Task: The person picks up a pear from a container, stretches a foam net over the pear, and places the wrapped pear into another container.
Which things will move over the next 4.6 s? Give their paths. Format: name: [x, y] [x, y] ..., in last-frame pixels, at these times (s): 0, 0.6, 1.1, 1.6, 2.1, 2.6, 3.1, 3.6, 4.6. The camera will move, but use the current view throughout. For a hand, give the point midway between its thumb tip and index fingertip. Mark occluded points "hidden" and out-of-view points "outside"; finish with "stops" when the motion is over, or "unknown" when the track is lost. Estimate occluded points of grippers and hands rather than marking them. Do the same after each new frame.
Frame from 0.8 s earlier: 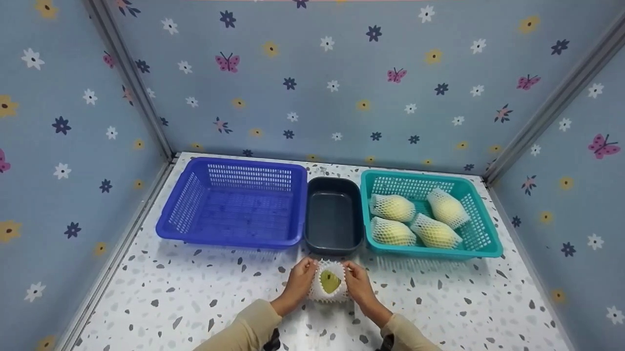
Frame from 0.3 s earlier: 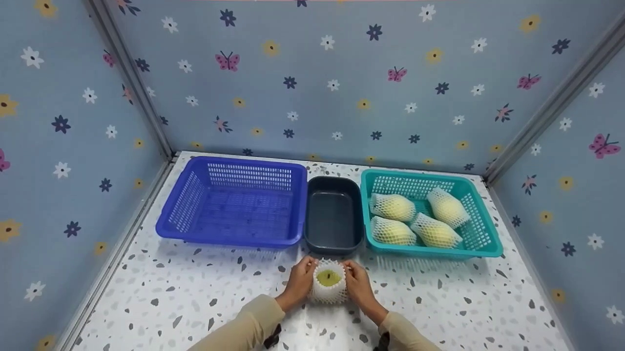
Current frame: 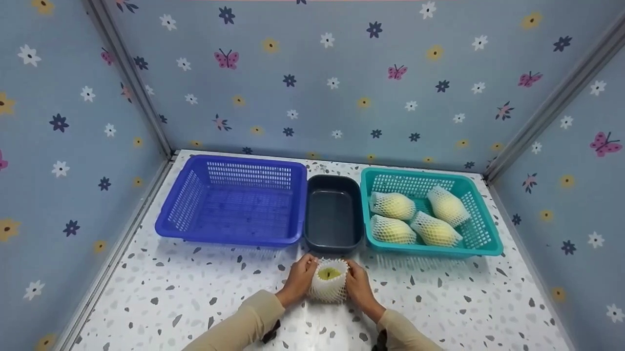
yellow-green pear in white foam net: [329, 280] [326, 280] [328, 267] [328, 260] [330, 262] [325, 258] [325, 258] [322, 259] [329, 260]
left hand: [311, 257] [306, 259] [308, 249] [306, 245] [303, 245] [298, 245] [300, 240] [307, 236] [309, 240]
right hand: [334, 262] [334, 262] [336, 249] [335, 243] [332, 247] [329, 245] [332, 247] [331, 248] [318, 256]

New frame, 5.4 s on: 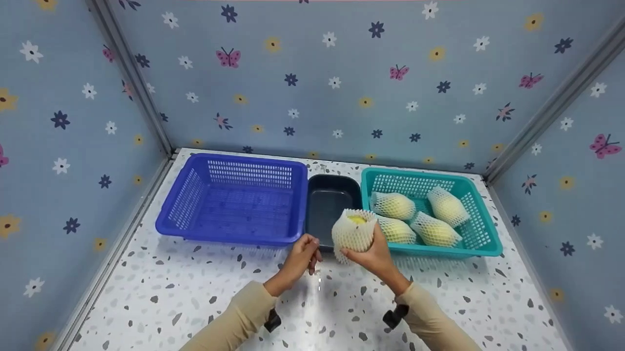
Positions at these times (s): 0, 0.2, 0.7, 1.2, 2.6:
yellow-green pear in white foam net: [353, 234] [370, 221] [415, 193] [433, 189] [418, 194]
left hand: [312, 239] [305, 229] [284, 226] [280, 230] [280, 231]
right hand: [344, 228] [362, 213] [406, 190] [427, 186] [415, 194]

